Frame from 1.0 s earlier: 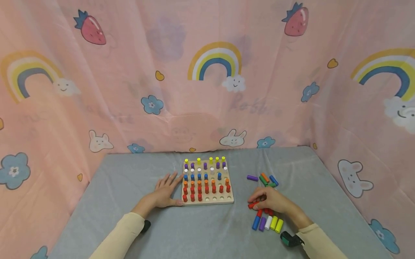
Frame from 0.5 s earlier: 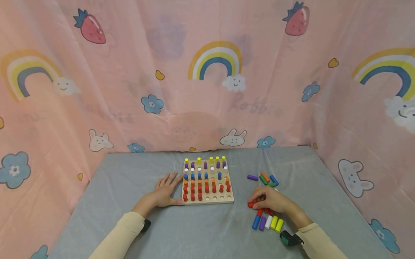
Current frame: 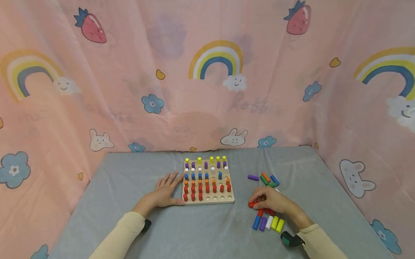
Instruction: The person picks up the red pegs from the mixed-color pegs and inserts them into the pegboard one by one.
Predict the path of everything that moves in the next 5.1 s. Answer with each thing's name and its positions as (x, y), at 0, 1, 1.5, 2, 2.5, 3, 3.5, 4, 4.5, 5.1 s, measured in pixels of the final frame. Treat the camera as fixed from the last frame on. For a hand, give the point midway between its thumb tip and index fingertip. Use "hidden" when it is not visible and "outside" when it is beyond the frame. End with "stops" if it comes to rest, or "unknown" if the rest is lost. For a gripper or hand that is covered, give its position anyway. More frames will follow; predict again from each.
red peg: (253, 204) (246, 199) (238, 195) (231, 193) (225, 192) (219, 192) (214, 192) (210, 193) stops
right hand: (256, 203) (249, 199) (241, 196) (234, 194) (228, 193) (223, 194) (218, 193) (215, 194) stops

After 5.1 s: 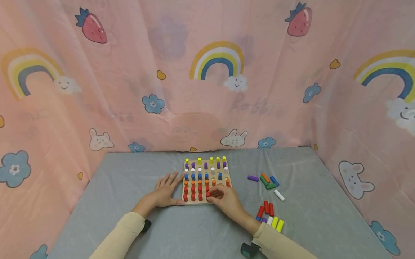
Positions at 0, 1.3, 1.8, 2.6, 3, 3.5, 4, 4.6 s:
right hand: (213, 196) (218, 193) (227, 191) (249, 191) (263, 191) (273, 196) (276, 203) (275, 207)

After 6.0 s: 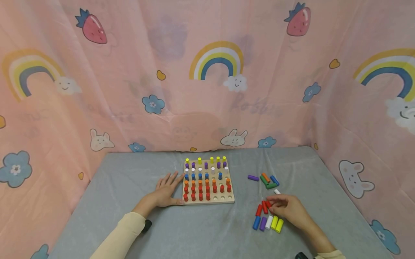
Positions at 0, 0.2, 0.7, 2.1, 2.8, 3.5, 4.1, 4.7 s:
red peg: (268, 204) (268, 204) (260, 200) (223, 193) (217, 193) (216, 195) stops
right hand: (272, 203) (272, 203) (264, 198) (227, 194) (221, 193) (220, 194) (227, 192) (249, 189)

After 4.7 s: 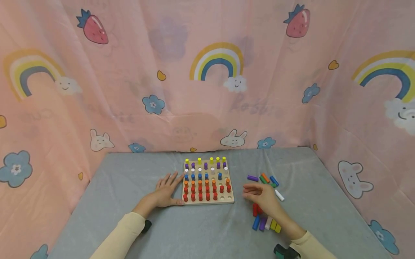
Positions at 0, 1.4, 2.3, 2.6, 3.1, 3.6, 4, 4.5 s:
red peg: hidden (260, 208) (260, 207) (259, 207) (251, 201) (235, 197) (229, 195) (223, 193)
right hand: (249, 189) (263, 204) (263, 204) (262, 203) (254, 198) (239, 194) (233, 191) (229, 191)

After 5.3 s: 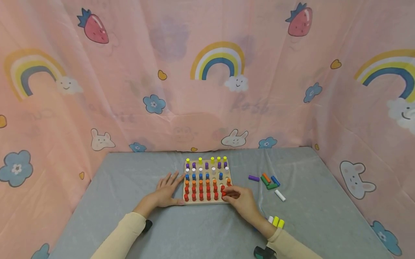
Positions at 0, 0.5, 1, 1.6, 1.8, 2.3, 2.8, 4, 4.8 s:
red peg: (253, 212) (253, 212) (253, 212) (253, 212) (253, 212) (251, 211) (251, 211) (244, 204) (233, 193)
right hand: (228, 194) (228, 194) (237, 191) (253, 194) (255, 199) (254, 205) (253, 207) (247, 200) (237, 190)

